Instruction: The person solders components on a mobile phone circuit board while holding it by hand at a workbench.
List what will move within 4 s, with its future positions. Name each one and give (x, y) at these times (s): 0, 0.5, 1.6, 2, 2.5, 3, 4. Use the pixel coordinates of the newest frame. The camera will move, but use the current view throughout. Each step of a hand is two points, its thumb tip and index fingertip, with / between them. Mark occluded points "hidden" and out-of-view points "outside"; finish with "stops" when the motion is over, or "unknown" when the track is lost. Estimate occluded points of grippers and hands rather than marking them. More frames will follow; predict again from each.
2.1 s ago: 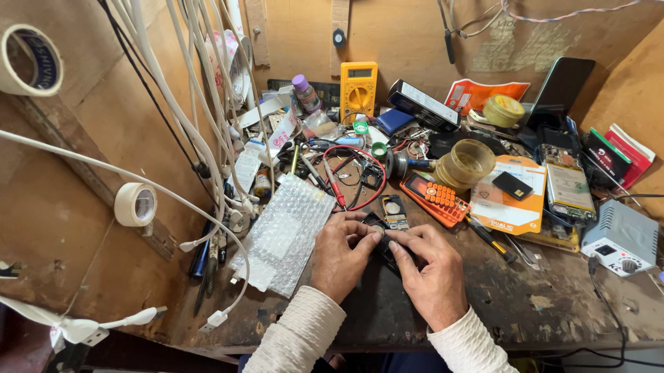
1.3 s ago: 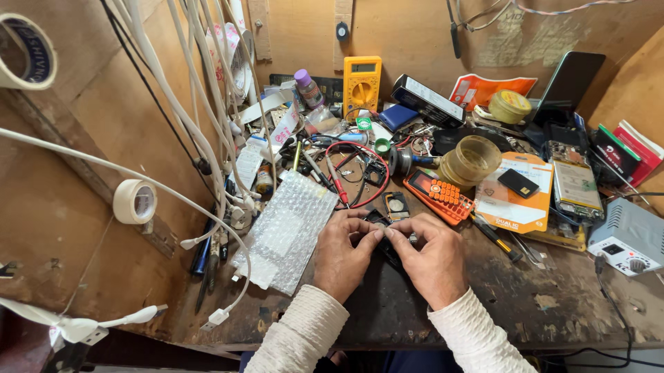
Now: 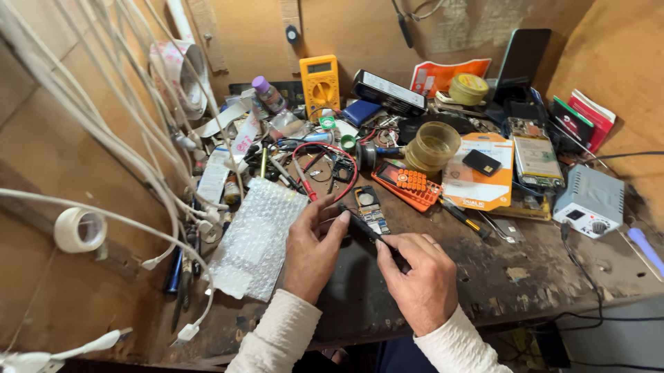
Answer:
black opened mobile phone: (371, 235) (368, 239) (361, 233) stops
left hand: (345, 216)/(334, 196) (353, 211)/(339, 198) (358, 207)/(344, 201) (359, 205)/(342, 199) (360, 213)/(339, 206) (372, 217)/(345, 197) (366, 219)/(330, 196)
right hand: (382, 245)/(388, 238) (381, 238)/(380, 242) (383, 226)/(377, 232) (373, 220)/(369, 227) (377, 218)/(375, 232) (377, 218)/(376, 227) (388, 217)/(388, 223)

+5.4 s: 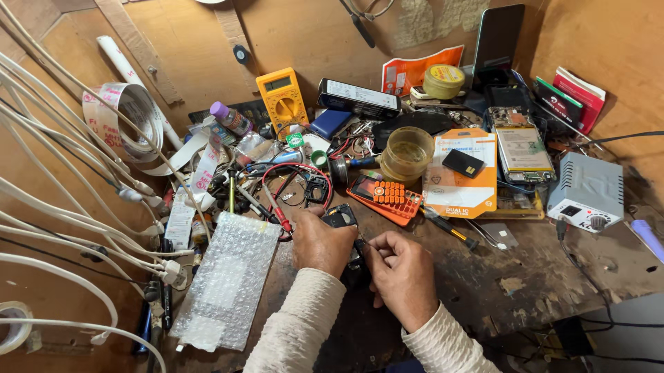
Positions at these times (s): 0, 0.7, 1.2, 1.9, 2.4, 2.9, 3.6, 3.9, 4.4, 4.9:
purple soldering iron: (648, 238) (648, 238) (648, 238) (648, 238) (648, 238) (648, 238) (648, 238) (648, 238) outside (660, 245)
left hand: (350, 229)/(317, 211) (350, 230)/(315, 211) (353, 230)/(318, 215) (353, 226)/(318, 208) (344, 224)/(317, 202) (346, 236)/(329, 209) (340, 233)/(318, 214) (376, 220)/(352, 188) outside (640, 262)/(660, 221)
right hand: (366, 249)/(365, 254) (366, 248)/(365, 253) (378, 248)/(378, 248) (431, 229)/(429, 223) (467, 232)/(462, 228) (459, 243)/(451, 239) (450, 249)/(445, 247) (476, 246)/(474, 237) outside outside

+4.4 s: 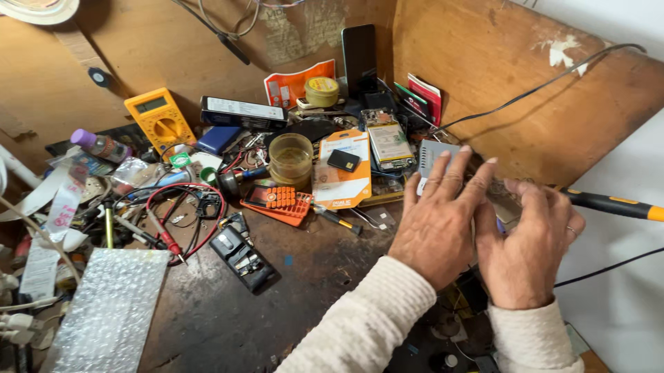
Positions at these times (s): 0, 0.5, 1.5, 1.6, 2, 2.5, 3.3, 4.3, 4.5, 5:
purple soldering iron: (500, 225) (493, 206) (337, 241) (328, 238) (329, 246) (328, 247) (323, 250) (322, 252) (322, 251) (328, 250)
left hand: (481, 216)/(488, 160) (466, 218)/(472, 185) (313, 231)/(332, 242) (310, 230)/(325, 242) (237, 246)/(206, 236) (261, 244)/(209, 240) (241, 247)/(219, 237) (241, 243)/(220, 234) (241, 244)/(218, 235) (241, 243)/(216, 239)
right hand: (481, 205)/(505, 185) (504, 213)/(510, 212) (334, 262)/(346, 224) (331, 245)/(334, 218) (312, 240)/(315, 239) (305, 242)/(308, 240) (302, 245)/(302, 242) (300, 247)/(300, 242) (301, 245)/(299, 238) (298, 251)/(298, 245)

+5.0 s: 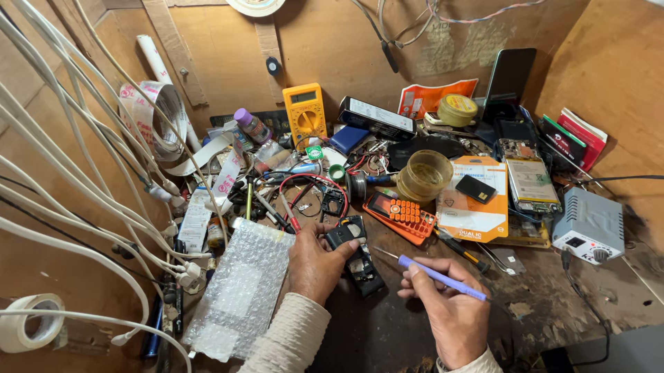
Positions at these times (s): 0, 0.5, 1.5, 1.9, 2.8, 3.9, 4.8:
right hand: (416, 270)/(415, 263) (407, 262)/(404, 253) stops

